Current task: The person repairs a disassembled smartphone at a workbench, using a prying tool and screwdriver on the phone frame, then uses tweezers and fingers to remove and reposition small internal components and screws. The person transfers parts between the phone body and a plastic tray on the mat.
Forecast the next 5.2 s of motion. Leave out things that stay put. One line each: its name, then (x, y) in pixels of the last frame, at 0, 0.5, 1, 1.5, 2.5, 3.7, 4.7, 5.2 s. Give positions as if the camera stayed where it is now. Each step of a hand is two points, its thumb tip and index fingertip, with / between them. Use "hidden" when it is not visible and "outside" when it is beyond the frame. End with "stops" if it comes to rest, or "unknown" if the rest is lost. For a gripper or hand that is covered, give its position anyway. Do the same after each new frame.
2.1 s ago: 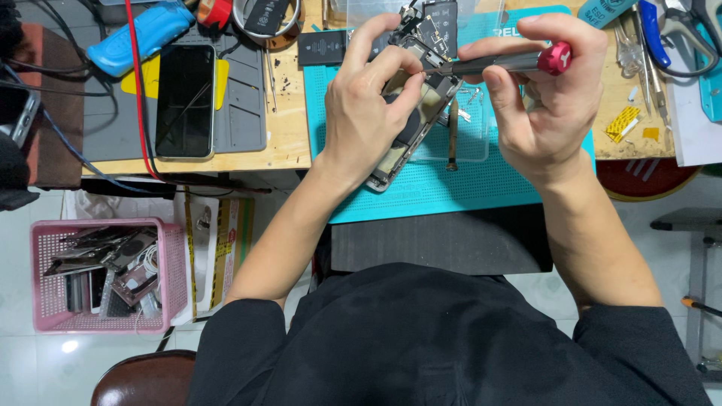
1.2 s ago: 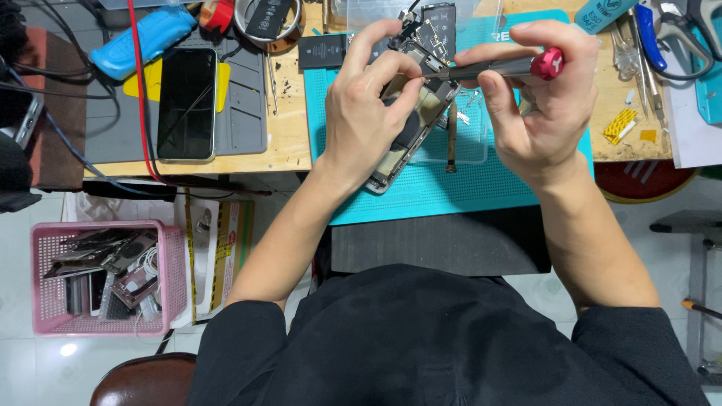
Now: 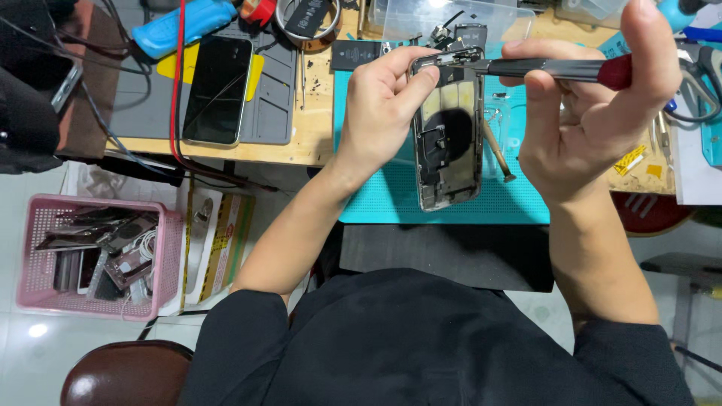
open smartphone frame: (448, 133) (441, 137) (439, 137) (438, 143) (430, 150) (422, 152) (444, 138) (436, 141)
red-capped screwdriver: (547, 70) (550, 72) (544, 70) (530, 78) (506, 77) (478, 85) (515, 73) (505, 73)
left hand: (434, 70)/(441, 60) (432, 71)/(438, 65) (431, 73)/(435, 63) (428, 79)/(430, 69) (419, 85)/(423, 77) (413, 91)/(419, 83) (444, 84)/(450, 55) (439, 91)/(443, 63)
right hand: (535, 86)/(636, 32) (532, 88)/(634, 24) (523, 75)/(620, 20) (503, 86)/(601, 23) (497, 85)/(559, 6) (476, 84)/(537, 28) (464, 96)/(479, 76) (461, 100)/(475, 88)

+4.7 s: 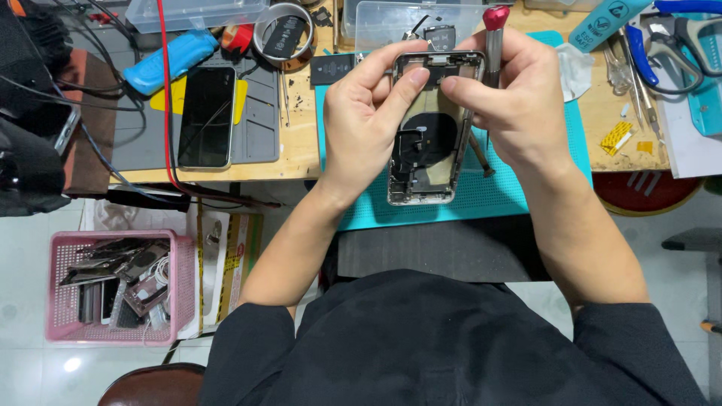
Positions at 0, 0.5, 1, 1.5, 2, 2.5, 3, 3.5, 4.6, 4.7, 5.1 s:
open smartphone frame: (430, 130) (423, 134) (447, 138) (435, 136) (409, 128) (383, 123) (412, 120) (361, 121) (360, 126) (362, 126) (395, 140)
red-capped screwdriver: (493, 54) (481, 57) (506, 48) (499, 56) (499, 57) (543, 62) (527, 81) (529, 89) (512, 88) stops
small black rectangular phone component: hidden hidden hidden hidden hidden (445, 139) (445, 139) (445, 139) (447, 140) (447, 139) (444, 105)
left hand: (422, 74)/(424, 45) (419, 83)/(419, 54) (407, 106)/(420, 55) (418, 85)/(426, 64) (400, 66)/(406, 53) (399, 63)/(405, 38) (421, 79)/(418, 30) (357, 70)/(354, 35) (353, 79)/(347, 44) (356, 79)/(351, 42) (405, 108)/(411, 87)
right hand: (445, 84)/(458, 62) (444, 89)/(456, 75) (467, 68)/(472, 47) (458, 76)/(469, 57) (473, 61)/(469, 54) (517, 63)/(517, 66) (474, 78)/(474, 75) (514, 89)/(529, 74) (456, 145)/(460, 135) (454, 144)/(460, 134) (456, 101)/(459, 96)

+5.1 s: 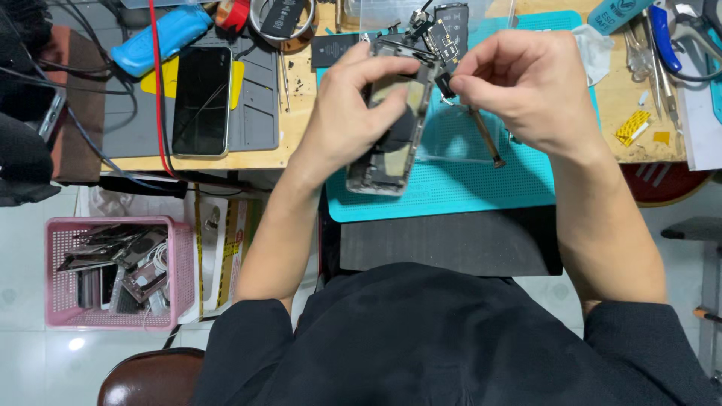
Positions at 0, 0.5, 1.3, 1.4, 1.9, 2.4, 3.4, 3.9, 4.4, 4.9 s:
open smartphone frame: (393, 124) (398, 124) (398, 115) (396, 115) (352, 115) (364, 118) (355, 110) (366, 103) (346, 94) (343, 98)
small black rectangular phone component: (446, 86) (413, 74) (448, 60) (463, 61) (422, 101) stops
left hand: (404, 90)/(411, 67) (408, 78)/(404, 71) (397, 75)/(396, 67) (392, 72)/(388, 61) (351, 64)/(327, 27) (366, 70)/(348, 25) (351, 58)/(337, 21) (346, 56)/(336, 27) (309, 51)/(306, 24) (308, 53)/(304, 26)
right hand: (458, 82)/(461, 77) (460, 69)/(459, 70) (461, 70)/(463, 61) (476, 72)/(474, 64) (435, 112)/(438, 103) (477, 114)/(487, 93) (450, 127)/(447, 116) (439, 123)/(444, 114) (494, 82)/(491, 76) (476, 119)/(493, 113)

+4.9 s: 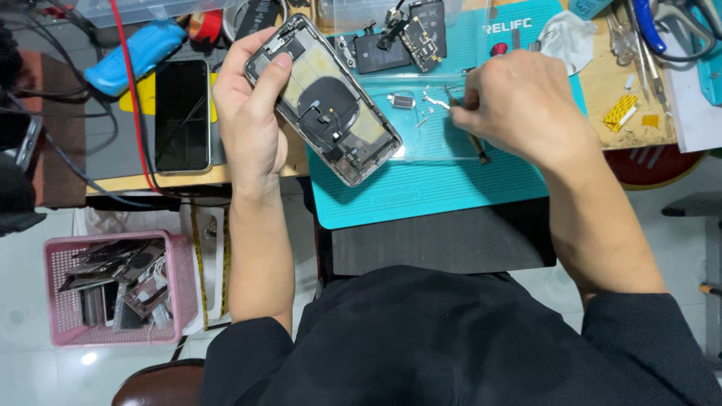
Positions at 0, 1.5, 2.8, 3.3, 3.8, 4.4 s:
open smartphone frame: (324, 101) (345, 71) (408, 80) (427, 92) (418, 106) (419, 113)
gold screwdriver: (472, 133) (347, 140) hidden hidden hidden hidden
tiny metal bracket: (453, 89) (455, 90) hidden hidden (411, 77) (408, 80)
left hand: (284, 59)/(278, 32) (281, 57)/(294, 27) (373, 74)/(379, 48) (402, 82)/(403, 76) (393, 81)/(407, 76) (391, 79)/(400, 83)
right hand: (460, 113)/(477, 105) (478, 95)/(470, 88) (450, 79)/(455, 63) (419, 87)/(423, 69) (427, 69)/(434, 71) (421, 80)/(429, 76)

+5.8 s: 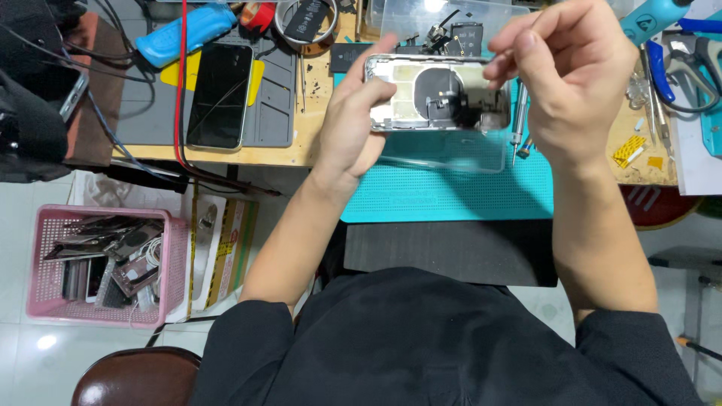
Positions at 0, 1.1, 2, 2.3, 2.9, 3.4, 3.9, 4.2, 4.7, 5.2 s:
open smartphone frame: (435, 94) (438, 110) (434, 119) (431, 121) (433, 130) (443, 110) (421, 35) (440, 42) (450, 57) (448, 63)
tiny metal bracket: (498, 56) (422, 76) (423, 83) (420, 84) hidden hidden hidden hidden hidden hidden
left hand: (390, 85)/(397, 36) (419, 95)/(431, 53) (418, 90)/(435, 69) (419, 94)/(425, 74) (415, 96)/(421, 88) (393, 84)/(403, 77) (360, 45)/(372, 29) (379, 57)/(390, 43) (394, 66)/(396, 55) (395, 73)/(391, 58)
right hand: (518, 32)/(525, 37) (445, 77)/(440, 72) (443, 84)/(441, 77) (436, 85)/(440, 78) (429, 92)/(441, 78) (490, 30)/(491, 24) (441, 59)/(436, 43) (455, 49)/(451, 35) (469, 60)/(463, 31) (474, 64)/(466, 32)

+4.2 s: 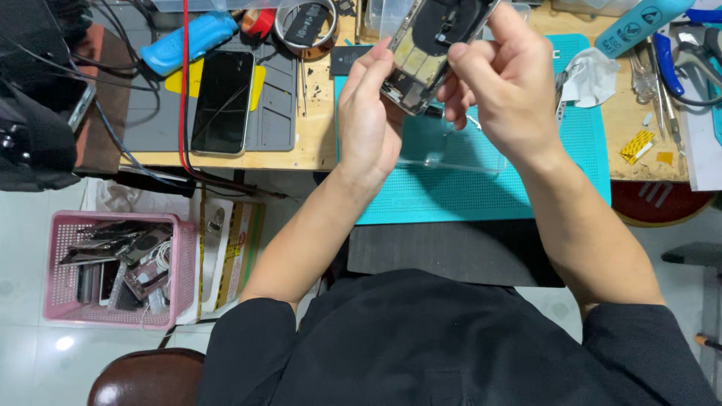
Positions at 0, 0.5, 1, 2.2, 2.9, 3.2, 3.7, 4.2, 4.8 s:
open smartphone frame: (440, 39) (450, 55) (448, 61) (438, 72) (432, 76) (425, 79) (420, 81) (411, 84) (436, 71)
left hand: (379, 56)/(391, 42) (394, 65)/(396, 54) (395, 72)/(391, 57) (390, 72)/(387, 51) (388, 73)/(385, 53) (385, 77)/(378, 55) (379, 83)/(381, 68) (374, 90)/(369, 85) (391, 90)/(380, 88)
right hand: (455, 47)/(451, 32) (469, 58)/(462, 28) (473, 61)/(465, 29) (461, 79)/(458, 26) (445, 85)/(447, 32) (440, 84)/(441, 31) (441, 86)/(439, 28) (434, 101)/(427, 54) (415, 94)/(456, 38)

